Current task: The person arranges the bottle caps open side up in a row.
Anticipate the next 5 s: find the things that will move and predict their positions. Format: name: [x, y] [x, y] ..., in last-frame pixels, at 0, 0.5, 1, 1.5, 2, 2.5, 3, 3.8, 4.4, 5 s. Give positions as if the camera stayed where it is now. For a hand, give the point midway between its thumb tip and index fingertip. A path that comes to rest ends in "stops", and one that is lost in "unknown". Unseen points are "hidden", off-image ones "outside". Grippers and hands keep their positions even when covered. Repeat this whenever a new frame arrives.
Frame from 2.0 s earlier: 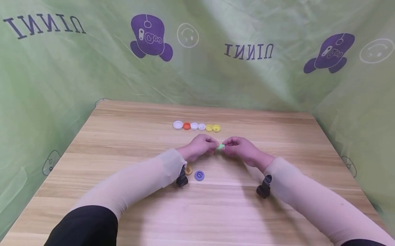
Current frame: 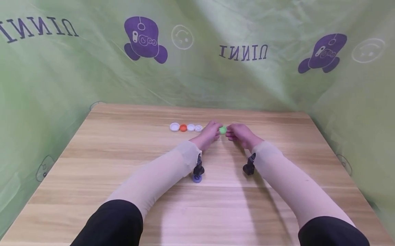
golden-orange bottle cap: [185, 173] [185, 173] [185, 173] [185, 173] [187, 174] [193, 162] [197, 158] [203, 144] [208, 135] [217, 127]
left hand: [223, 125] [202, 128] [189, 146] [187, 162] [184, 174] [190, 165] [194, 160] [201, 144] [205, 134] [214, 123]
right hand: [227, 129] [225, 128] [224, 132] [205, 154] [195, 162] [196, 163] [197, 162] [205, 145] [212, 134] [226, 122]

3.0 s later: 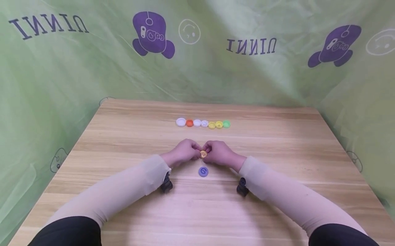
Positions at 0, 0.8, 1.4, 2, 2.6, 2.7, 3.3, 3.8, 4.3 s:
golden-orange bottle cap: [203, 154] [209, 140] [214, 130] [224, 123] [233, 121] [235, 121] [238, 124] [236, 124] [233, 124]
left hand: [201, 155] [208, 139] [212, 129] [221, 118] [233, 116] [234, 116] [242, 120] [226, 131] [218, 139]
right hand: [204, 158] [211, 140] [219, 129] [233, 118] [241, 116] [243, 116] [243, 120] [241, 122] [239, 121]

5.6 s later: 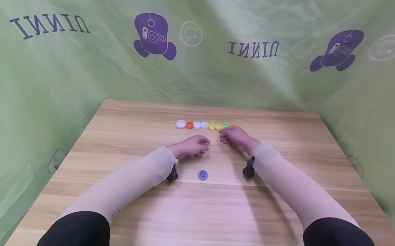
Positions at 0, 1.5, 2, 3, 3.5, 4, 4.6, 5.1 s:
blue bottle cap: [202, 175] [205, 174] [207, 173] [213, 146] [216, 141] [220, 139] [229, 135] [243, 127]
left hand: [210, 146] [202, 175] [204, 172] [210, 147] [212, 139] [217, 137] [230, 133] [240, 125]
right hand: [220, 133] [210, 180] [209, 176] [216, 148] [220, 139] [225, 136] [233, 135] [246, 128]

